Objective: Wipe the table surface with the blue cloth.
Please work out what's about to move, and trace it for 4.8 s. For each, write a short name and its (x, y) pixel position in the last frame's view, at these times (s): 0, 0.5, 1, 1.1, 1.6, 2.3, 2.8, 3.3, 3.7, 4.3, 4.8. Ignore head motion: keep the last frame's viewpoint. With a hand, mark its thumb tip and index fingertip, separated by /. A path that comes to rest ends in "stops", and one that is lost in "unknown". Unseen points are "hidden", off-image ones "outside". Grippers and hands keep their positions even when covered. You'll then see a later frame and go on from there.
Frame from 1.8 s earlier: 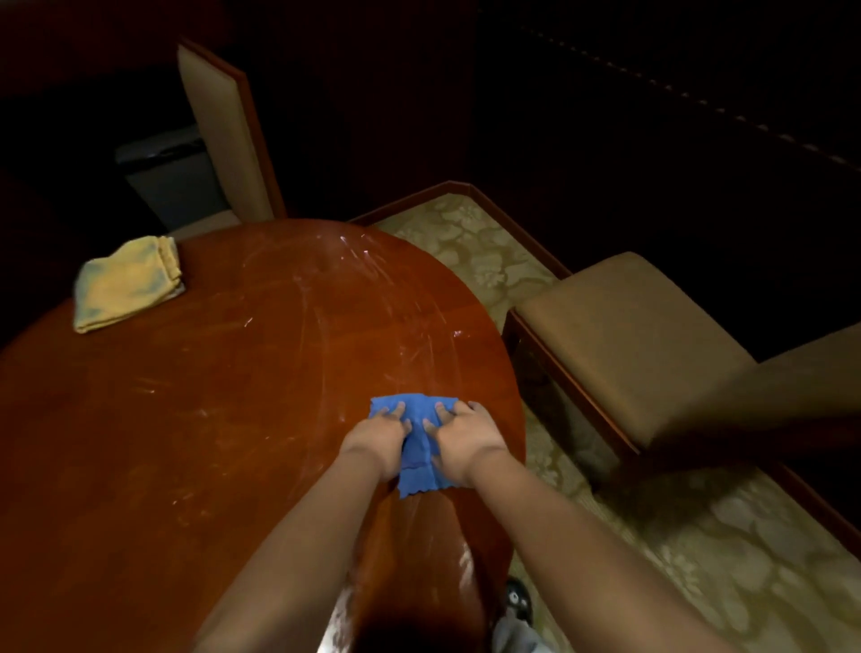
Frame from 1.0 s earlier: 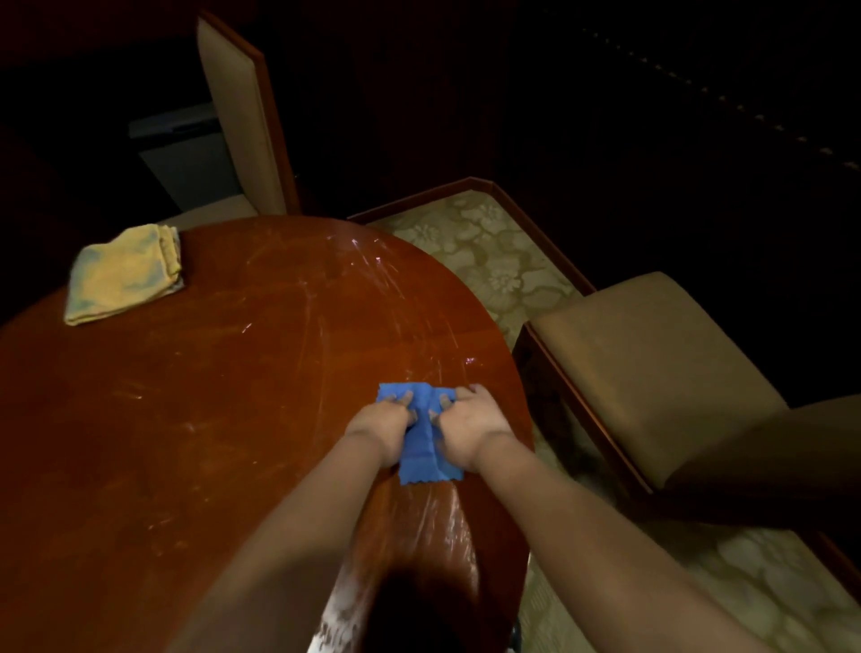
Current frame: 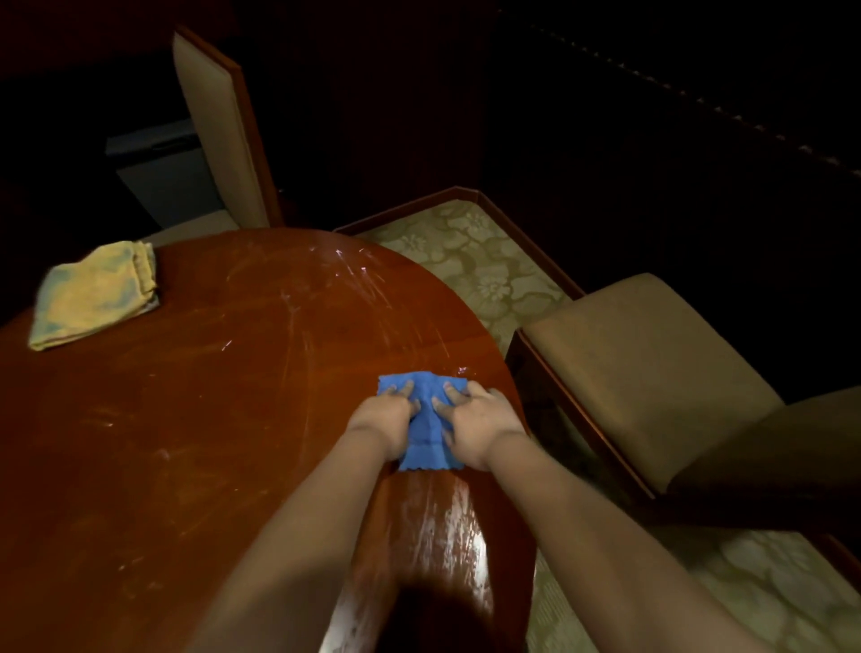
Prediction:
blue cloth: (426, 419) (437, 514) (453, 458) (456, 435) (453, 386) (480, 512) (471, 441) (449, 355) (467, 407) (485, 467) (458, 361)
left hand: (396, 423)/(421, 390) (397, 512)/(427, 478) (416, 459)/(444, 425) (421, 435)/(448, 404) (423, 392)/(436, 372) (435, 514)/(458, 482) (439, 449)/(455, 414) (424, 360)/(438, 340) (435, 411)/(454, 384) (450, 471)/(469, 437) (433, 364)/(446, 342)
right hand: (440, 424)/(432, 390) (462, 532)/(445, 480) (478, 464)/(459, 425) (481, 438)/(463, 402) (478, 386)/(455, 357) (513, 521)/(482, 476) (496, 444)/(470, 408) (469, 353)/(448, 329) (493, 411)/(472, 377) (510, 478)/(486, 432) (477, 362)/(457, 333)

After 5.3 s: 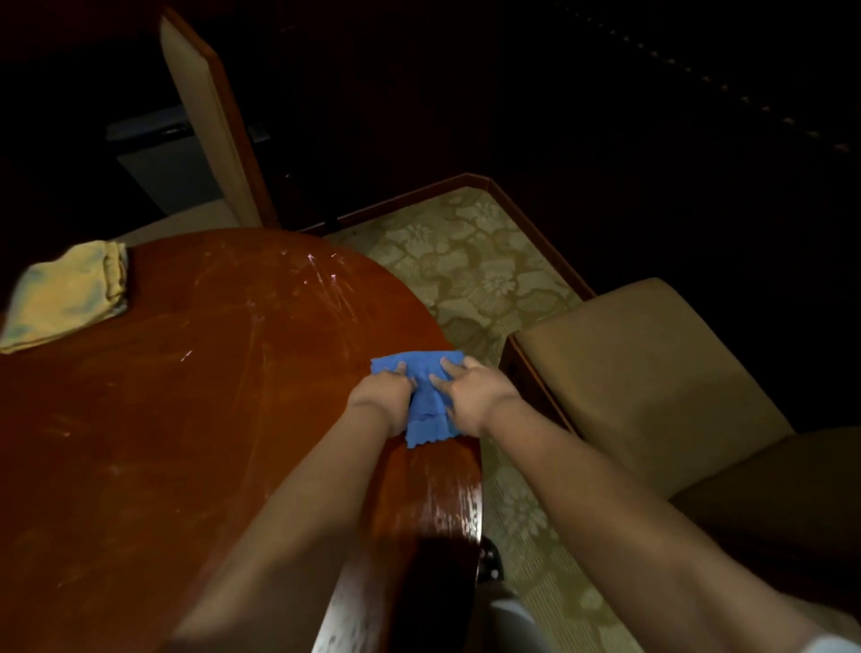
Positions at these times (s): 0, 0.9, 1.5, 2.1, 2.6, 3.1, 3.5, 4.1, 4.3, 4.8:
blue cloth: (424, 396) (441, 584) (441, 489) (422, 380) (420, 473) (415, 568) (416, 564) (409, 448) (395, 396) (366, 320)
left hand: (395, 398)/(413, 371) (407, 592)/(434, 539) (414, 491)/(434, 453) (411, 391)/(412, 360) (404, 490)/(404, 445) (392, 587)/(397, 530) (397, 581)/(399, 531) (399, 463)/(396, 425) (392, 411)/(385, 388) (362, 330)/(355, 311)
right hand: (443, 400)/(427, 366) (469, 614)/(452, 545) (463, 501)/(443, 451) (439, 385)/(424, 351) (440, 485)/(422, 438) (438, 592)/(420, 528) (430, 588)/(418, 524) (419, 460)/(405, 418) (408, 404)/(389, 371) (378, 317)/(360, 300)

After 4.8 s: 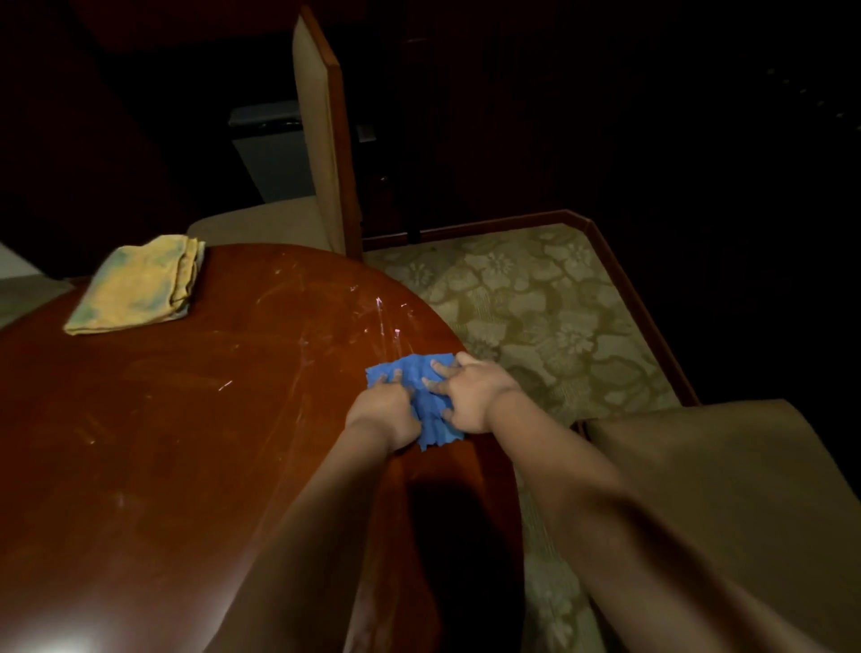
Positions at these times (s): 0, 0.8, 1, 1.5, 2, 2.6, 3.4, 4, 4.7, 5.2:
blue cloth: (421, 397) (455, 584) (454, 536) (412, 379) (410, 367) (419, 375) (416, 379) (455, 484) (374, 321) (369, 322)
left hand: (413, 410)/(411, 379) (407, 597)/(437, 540) (405, 550)/(438, 498) (399, 405)/(400, 362) (398, 390)/(397, 353) (410, 403)/(404, 359) (402, 406)/(397, 377) (423, 510)/(432, 455) (368, 345)/(363, 312) (362, 339)/(353, 328)
right hand: (435, 401)/(419, 370) (477, 591)/(460, 537) (470, 535)/(452, 494) (423, 368)/(405, 351) (428, 365)/(408, 345) (437, 360)/(410, 355) (447, 366)/(411, 355) (488, 487)/(450, 448) (389, 297)/(363, 302) (387, 304)/(361, 301)

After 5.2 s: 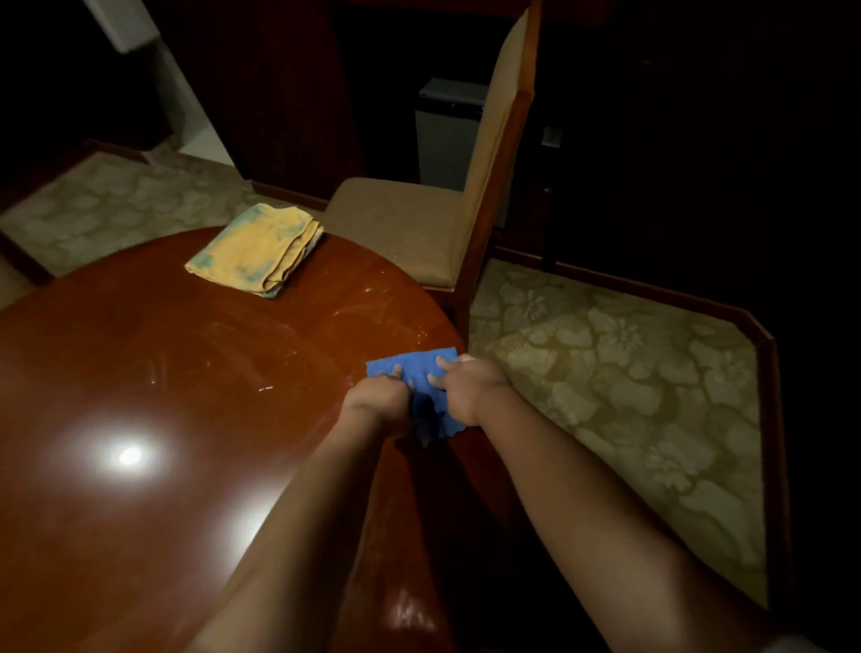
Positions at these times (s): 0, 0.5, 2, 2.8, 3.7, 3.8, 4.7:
blue cloth: (421, 393) (434, 570) (348, 383) (342, 564) (291, 453) (291, 458) outside
left hand: (404, 409)/(406, 387) (404, 604)/(418, 542) (337, 401)/(344, 369) (302, 620)/(314, 547) (268, 478)/(287, 438) (270, 487)/(286, 442) outside
right hand: (446, 387)/(426, 366) (479, 584)/(444, 528) (369, 372)/(346, 360) (377, 561)/(352, 522) (319, 442)/(286, 427) (322, 450)/(287, 431) outside/(227, 635)

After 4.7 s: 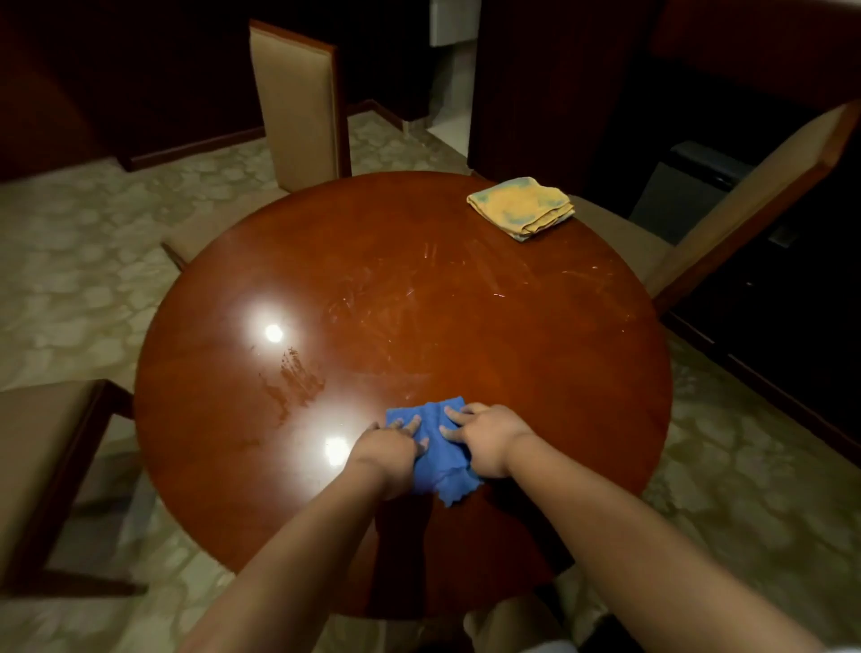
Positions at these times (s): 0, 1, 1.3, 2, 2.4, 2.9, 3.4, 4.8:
blue cloth: (435, 447) (419, 371) (394, 449) (387, 447) (366, 371) (355, 314) (347, 432) (325, 404)
left hand: (414, 465)/(429, 430) (400, 380)/(413, 360) (370, 464)/(383, 434) (364, 453)/(376, 430) (357, 376)/(363, 360) (347, 317)/(349, 306) (329, 441)/(328, 420) (314, 405)/(311, 403)
right hand: (461, 453)/(434, 421) (448, 370)/(418, 351) (422, 450)/(395, 422) (408, 439)/(381, 421) (382, 367)/(360, 351) (370, 311)/(353, 297) (370, 426)/(347, 408) (347, 396)/(327, 379)

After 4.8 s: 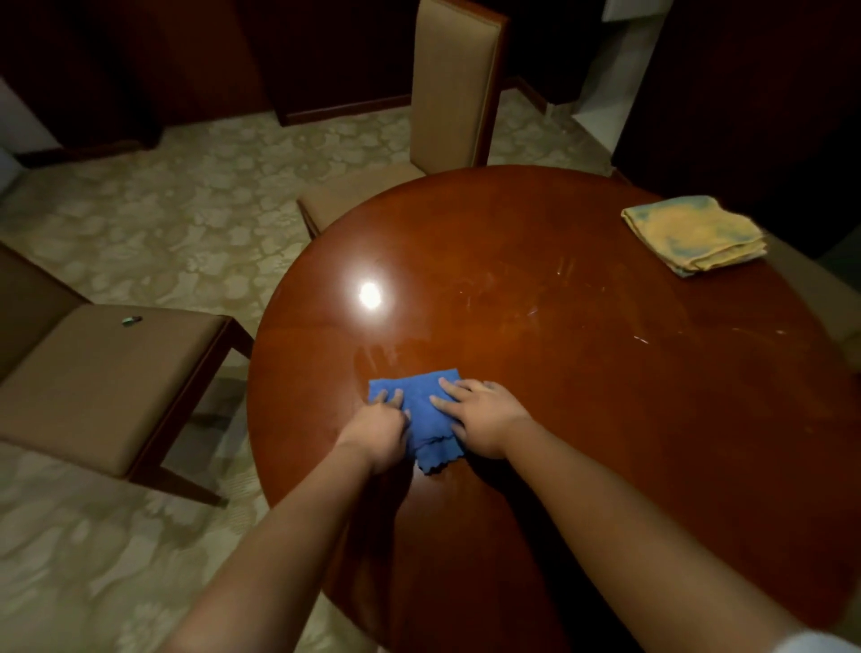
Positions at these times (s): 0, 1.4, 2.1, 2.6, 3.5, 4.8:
blue cloth: (421, 416) (528, 338) (534, 294) (484, 361) (431, 284) (524, 293)
left hand: (411, 415)/(406, 408) (514, 334)/(523, 310) (517, 288)/(523, 270) (473, 363)/(468, 336) (420, 292)/(419, 266) (513, 305)/(514, 274)
right hand: (446, 415)/(428, 389) (541, 337)/(541, 307) (547, 296)/(550, 273) (502, 365)/(497, 332) (446, 285)/(444, 260) (541, 293)/(541, 266)

